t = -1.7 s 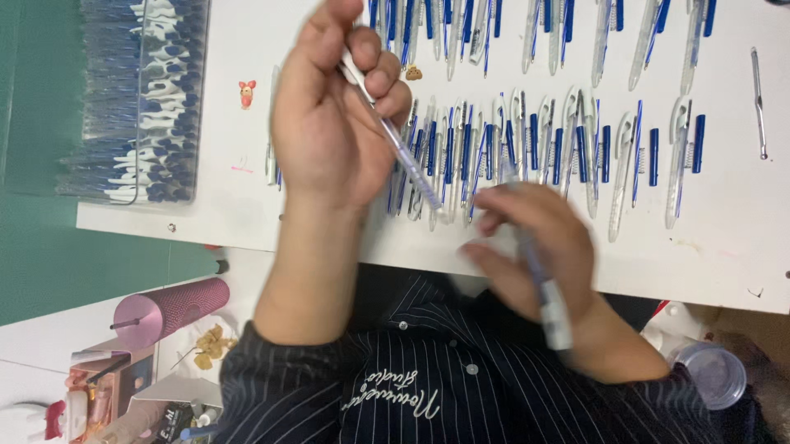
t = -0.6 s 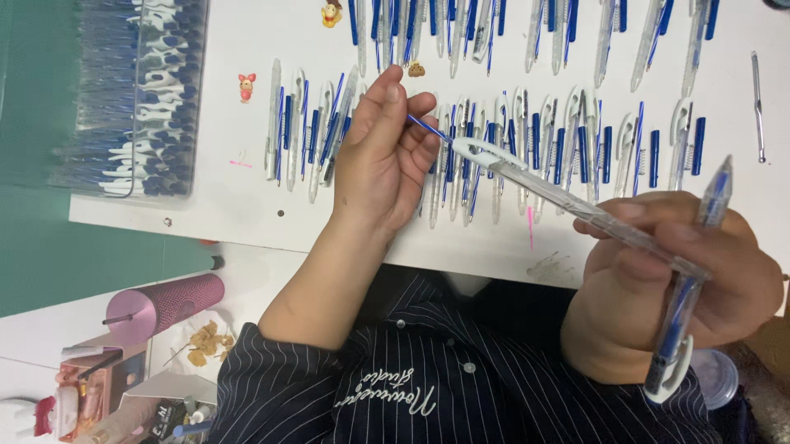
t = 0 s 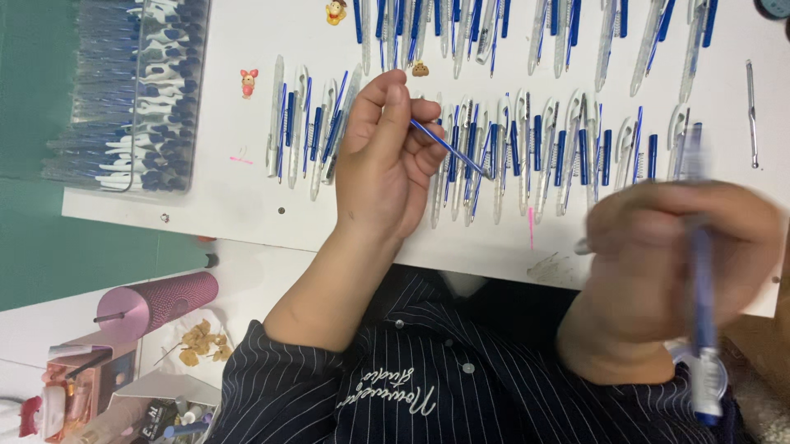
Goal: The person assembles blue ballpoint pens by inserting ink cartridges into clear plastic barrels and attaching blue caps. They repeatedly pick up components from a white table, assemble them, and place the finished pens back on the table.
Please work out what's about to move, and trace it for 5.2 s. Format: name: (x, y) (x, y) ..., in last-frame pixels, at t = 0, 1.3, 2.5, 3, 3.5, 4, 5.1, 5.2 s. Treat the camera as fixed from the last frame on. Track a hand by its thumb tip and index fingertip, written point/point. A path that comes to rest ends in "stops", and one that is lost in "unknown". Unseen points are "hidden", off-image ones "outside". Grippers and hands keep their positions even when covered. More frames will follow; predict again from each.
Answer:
complete blue click pen with white clip and barcode: (702, 277) (578, 280) (739, 196) (727, 196) (735, 199) (694, 256) (712, 192) (702, 192)
clear pen barrel with white clip: (605, 241) hidden (689, 177) (686, 168) (695, 170) (572, 233) (315, 7) (315, 7)
thin blue ink refill: (444, 146) (452, 196) hidden hidden (350, 23) stops
left hand: (397, 92)/(402, 81) (483, 189)/(496, 177) outside unknown
right hand: (657, 212)/(669, 200) (509, 208)/(520, 205) (686, 119)/(691, 117) (667, 119)/(678, 112) (683, 124)/(688, 116) (679, 227)/(655, 166) (673, 130)/(676, 122) (664, 129)/(668, 119)

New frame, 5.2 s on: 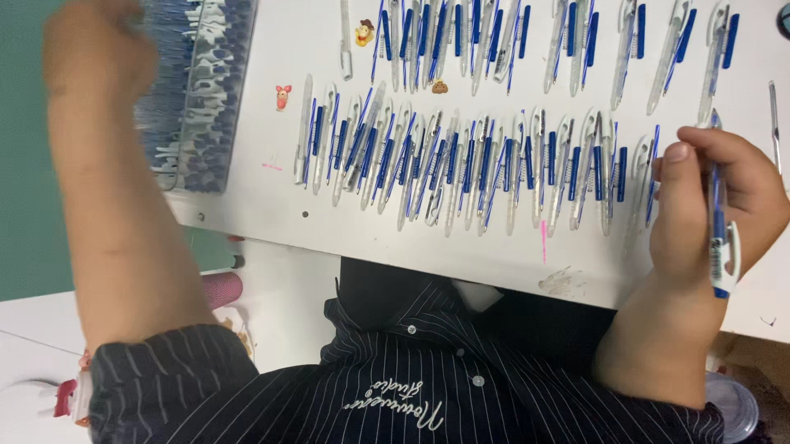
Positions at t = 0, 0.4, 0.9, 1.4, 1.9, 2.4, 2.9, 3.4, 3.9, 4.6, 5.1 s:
complete blue click pen with white clip and barcode: (718, 207) (681, 206) (758, 215) outside (682, 166) (671, 157) (667, 161) (640, 187) (674, 165) (672, 182) (680, 181)
clear pen barrel with white clip: hidden hidden (342, 52) (679, 67) (529, 71) (546, 85) (549, 85) (552, 90) (549, 85) (557, 88) (562, 88)
blue plastic pen plunger: hidden hidden hidden outside outside (594, 1) (592, 4) (594, 14) (594, 5) (604, 20) (605, 20)
left hand: (131, 72)/(139, 33) (163, 107)/(165, 102) (314, 91)/(334, 33) (656, 95)/(674, 83) (531, 82)/(569, 60) (539, 97)/(573, 67) (540, 101)/(574, 68) (540, 114)/(564, 65) (541, 101)/(580, 76) (544, 112)/(578, 74) (547, 117)/(577, 75)
right hand: (678, 144)/(683, 135) (643, 153)/(645, 142) (724, 161)/(754, 120) outside (581, 122)/(583, 87) (577, 115)/(586, 90) (579, 113)/(585, 89) (567, 117)/(579, 98) (581, 115)/(585, 96) (581, 121)/(587, 102) (588, 116)/(592, 98)

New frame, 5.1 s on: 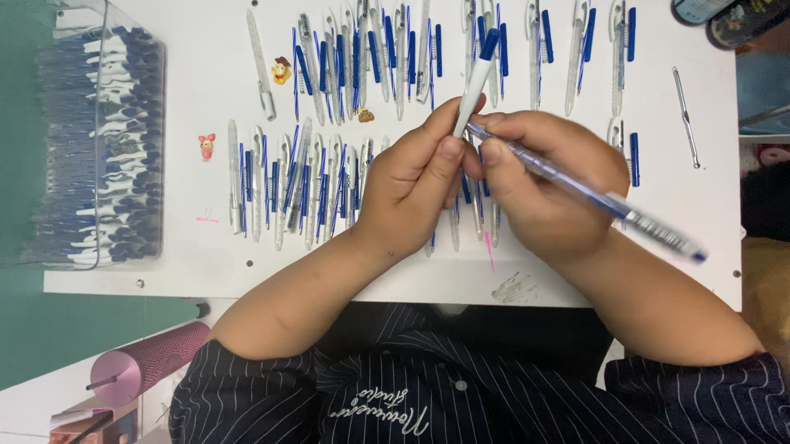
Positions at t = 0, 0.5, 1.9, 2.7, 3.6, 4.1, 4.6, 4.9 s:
complete blue click pen with white clip and barcode: (585, 192) (619, 137) (618, 113) (536, 183) (523, 189) (579, 135) (621, 113) (613, 123)
clear pen barrel with white clip: (465, 113) (491, 152) (419, 158) (419, 159) (421, 152) (424, 159) (322, 118) (275, 100)
blue plastic pen plunger: (490, 46) (526, 102) (426, 92) (427, 95) (428, 99) (434, 97) (498, 113) (465, 92)
left hand: (455, 145)/(478, 98) (476, 160)/(505, 135) (419, 95)/(454, 115) (413, 95)/(447, 115) (415, 95)/(447, 121) (422, 101)/(460, 123) (473, 137)/(487, 150) (435, 116)/(440, 118)
right hand: (492, 139)/(493, 122) (539, 80)/(522, 80) (570, 68)/(509, 33) (455, 166)/(456, 145) (447, 161)/(443, 151) (530, 96)/(498, 62) (533, 64)/(527, 79) (525, 69)/(517, 75)

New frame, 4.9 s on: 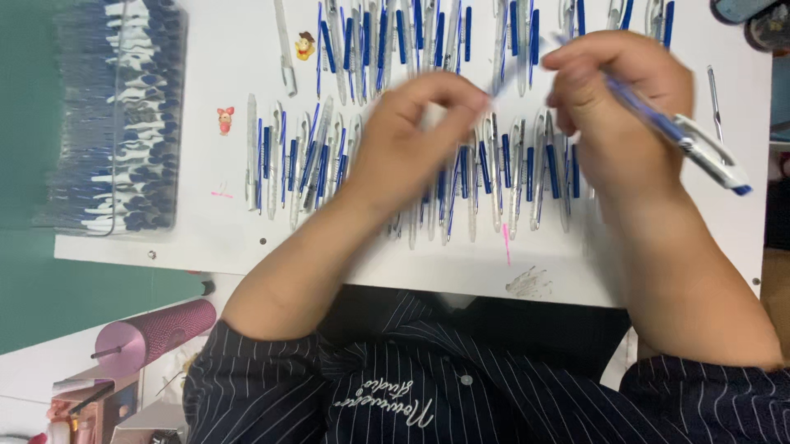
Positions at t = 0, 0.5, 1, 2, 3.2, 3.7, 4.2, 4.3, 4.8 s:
complete blue click pen with white clip and barcode: (654, 117) (613, 99) (609, 106) (522, 180) (734, 82) (745, 79) (716, 97) (682, 113) (672, 117)
clear pen barrel with white clip: (298, 76) (235, 48) (256, 54) (419, 99) (583, 41) (595, 39) (599, 82) (592, 87) (589, 97)
blue plastic pen plunger: (506, 74) (263, 42) (280, 41) stops
thin blue ink refill: hidden hidden hidden (425, 107) (516, 84) (524, 85) (519, 67) (529, 79) (479, 75)
left hand: (468, 99)/(472, 102) (248, 55)/(249, 67) (275, 58)/(274, 66) outside/(369, 27) (492, 84)/(512, 90) (500, 94)/(518, 97) (494, 86)/(512, 71) (504, 97)/(522, 79) (502, 91)/(511, 87)
right hand: (567, 55)/(555, 63) (561, 38)/(557, 43) (554, 50)/(551, 57) (445, 216)/(457, 138) outside/(629, 13) outside/(657, 8) (635, 19)/(610, 36) (582, 45)/(562, 56) (565, 59)/(566, 69)

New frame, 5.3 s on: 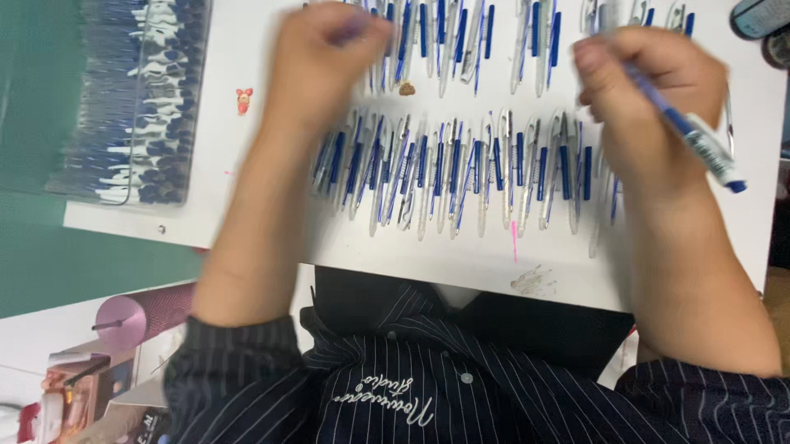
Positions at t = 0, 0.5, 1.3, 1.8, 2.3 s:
complete blue click pen with white clip and barcode: (667, 111) (641, 94) (624, 110) (636, 160) (630, 166)
clear pen barrel with white clip: (605, 31) (596, 33) (588, 38) (595, 51) (525, 113)
thin blue ink refill: (355, 27) (283, 14) (300, 33) (302, 35) (306, 37)
left hand: (387, 33)/(386, 38) (283, 46)/(279, 56) (283, 27)/(291, 41) (363, 35)/(371, 37) (505, 157)/(508, 143)
right hand: (579, 50)/(575, 58) (581, 34)/(585, 70) (565, 47)/(574, 80) (568, 79)/(553, 84) (576, 91)/(523, 82)

